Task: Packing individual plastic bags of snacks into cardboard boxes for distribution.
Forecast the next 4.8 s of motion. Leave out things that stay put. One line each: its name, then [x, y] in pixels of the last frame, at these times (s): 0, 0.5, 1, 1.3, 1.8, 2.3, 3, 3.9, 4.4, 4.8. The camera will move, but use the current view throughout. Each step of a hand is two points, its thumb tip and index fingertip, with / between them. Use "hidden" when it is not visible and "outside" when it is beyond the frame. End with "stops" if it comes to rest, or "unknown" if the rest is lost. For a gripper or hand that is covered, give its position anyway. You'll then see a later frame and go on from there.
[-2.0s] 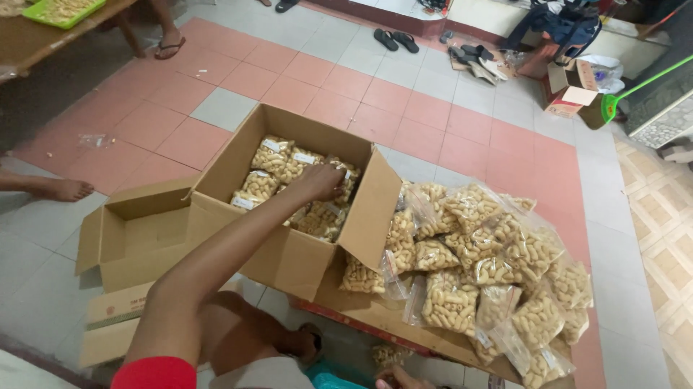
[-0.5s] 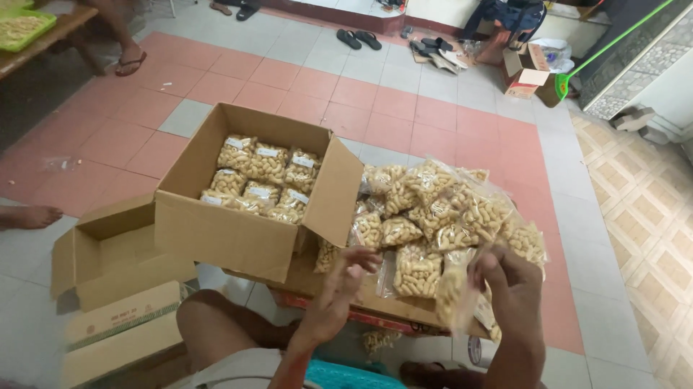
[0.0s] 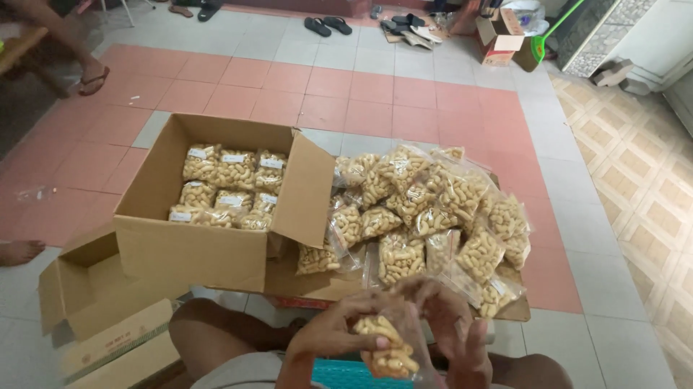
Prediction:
clear plastic bag of snacks: [390, 344] [391, 309] [396, 305] [378, 334] [390, 346] [384, 355] [387, 363] [381, 359] [375, 367] [377, 358]
left hand: [387, 336]/[400, 318] [392, 312]/[391, 261] [390, 287]/[405, 287] [380, 304]/[393, 299] [390, 318]/[377, 327] [386, 315]/[365, 336] [397, 328]/[381, 338] [380, 318]/[360, 338] [386, 327]/[376, 340] [383, 320]/[363, 339]
right hand: [487, 324]/[416, 317] [413, 291]/[408, 288] [420, 312]/[436, 284] [413, 322]/[420, 302] [401, 329]/[403, 330] [398, 330]/[399, 341] [393, 336]/[391, 334] [391, 341]/[396, 329] [389, 334]/[392, 344] [388, 347]/[388, 347]

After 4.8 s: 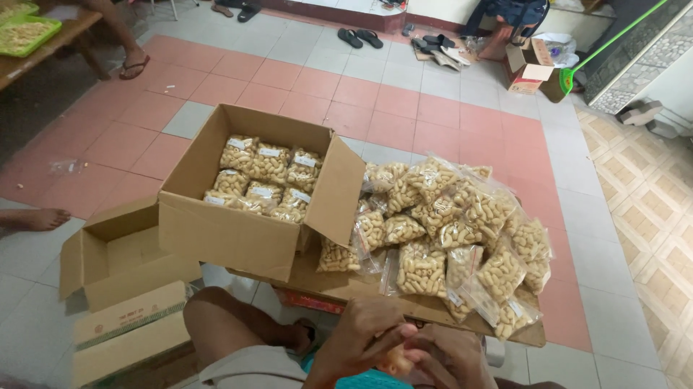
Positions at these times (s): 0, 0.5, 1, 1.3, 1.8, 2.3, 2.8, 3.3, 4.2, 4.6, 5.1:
left hand: [410, 322]/[386, 338] [405, 323]/[376, 340] [422, 331]/[418, 337] [424, 334]/[400, 344] [429, 334]/[402, 347] [411, 324]/[393, 337] [414, 322]/[390, 337] [411, 319]/[390, 342] [409, 313]/[390, 339] [411, 312]/[388, 330] [402, 315]/[381, 332]
right hand: [409, 349]/[408, 351] [407, 345]/[416, 362] [430, 341]/[422, 356] [420, 348]/[420, 330] [415, 350]/[418, 357] [413, 337]/[414, 353] [418, 341]/[411, 329] [410, 341]/[413, 354] [410, 338]/[405, 330] [412, 332]/[407, 337] [408, 337]/[406, 347]

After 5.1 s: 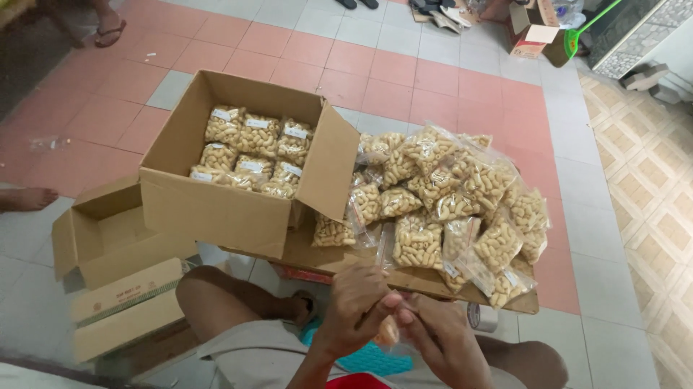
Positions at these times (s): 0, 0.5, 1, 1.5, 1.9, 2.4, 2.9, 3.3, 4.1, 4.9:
clear plastic bag of snacks: [391, 331] [388, 334] [375, 341] [366, 336] [370, 334] [379, 345] [377, 342] [375, 336] [375, 339] [400, 329]
left hand: [395, 292]/[374, 310] [403, 300]/[387, 307] [391, 312]/[364, 323] [374, 299]/[354, 314] [358, 303]/[378, 319] [396, 318]/[373, 329] [389, 316]/[376, 323] [384, 310]/[368, 321] [370, 305]/[357, 324] [395, 308]/[396, 313]
right hand: [402, 312]/[400, 322] [400, 314]/[403, 330] [385, 329]/[395, 346] [380, 322]/[407, 342] [389, 321]/[412, 341] [394, 326]/[415, 349] [394, 328]/[421, 348] [400, 329]/[423, 350] [410, 340]/[431, 359] [414, 324]/[411, 309]

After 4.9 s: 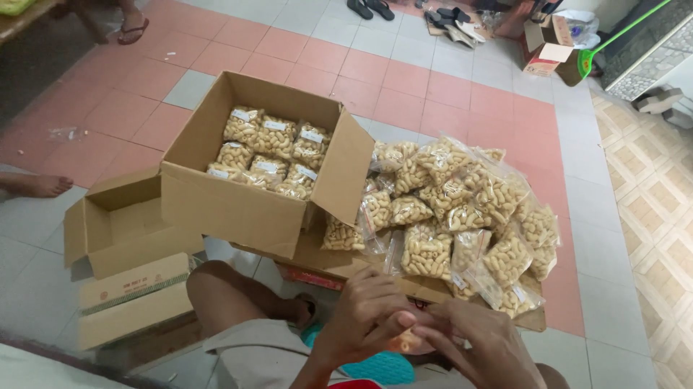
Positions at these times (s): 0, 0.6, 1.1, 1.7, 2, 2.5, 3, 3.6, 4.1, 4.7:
clear plastic bag of snacks: [412, 335] [439, 315] [428, 310] [412, 303] [404, 299] [390, 293] [399, 282] [422, 283] [416, 278] [354, 266]
left hand: [410, 314]/[408, 319] [441, 345]/[439, 295] [437, 354]/[420, 295] [423, 335]/[385, 286] [417, 315]/[386, 294] [388, 297]/[369, 294] [360, 277]/[372, 288] [409, 272]/[420, 246] [414, 272]/[405, 259] [331, 272]/[318, 254]
right hand: [424, 332]/[422, 317] [475, 304]/[489, 304] [437, 257]/[447, 267] [401, 270]/[416, 288] [393, 301]/[390, 239] [403, 264]/[393, 252] [398, 298]/[411, 272] [428, 301]/[432, 272] [427, 289]/[448, 282] [333, 268]/[365, 231]

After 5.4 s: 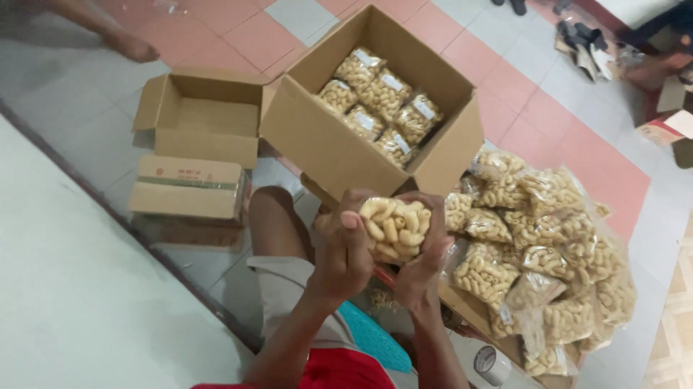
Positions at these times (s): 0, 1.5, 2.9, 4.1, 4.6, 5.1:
clear plastic bag of snacks: [394, 227] [131, 247] [559, 323] [488, 304] [502, 318] [493, 306]
left hand: [336, 217]/[383, 204] [34, 296]/[123, 233] [587, 346]/[556, 297] [515, 305]/[495, 286] [536, 349]/[503, 299] [491, 281]/[485, 287]
right hand: [454, 240]/[397, 191] [130, 253]/[162, 208] [556, 331]/[570, 316] [525, 321]/[515, 293] [512, 317]/[502, 297] [537, 326]/[490, 299]

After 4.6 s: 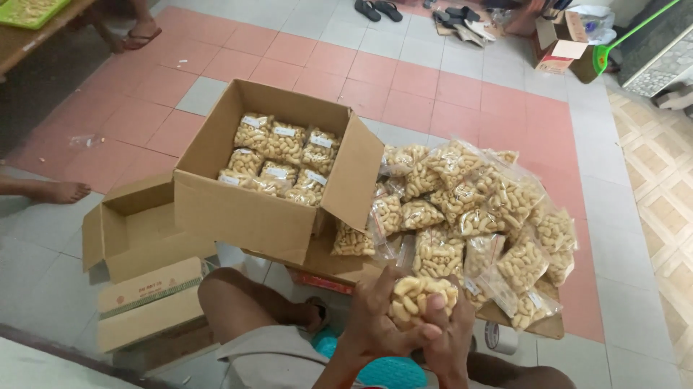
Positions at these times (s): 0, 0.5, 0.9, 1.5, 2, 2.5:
clear plastic bag of snacks: [422, 300] [417, 292] [373, 276] [290, 238] [264, 127] [240, 154]
left hand: [432, 320]/[411, 283] [390, 274]/[398, 279] [339, 258]/[345, 255] [257, 232]/[248, 229] [202, 238]/[240, 258] [251, 246]/[248, 246]
right hand: [435, 294]/[433, 277] [459, 292]/[429, 283] [368, 303]/[383, 267] [292, 257]/[288, 214] [266, 137]/[276, 110] [232, 155]/[241, 136]

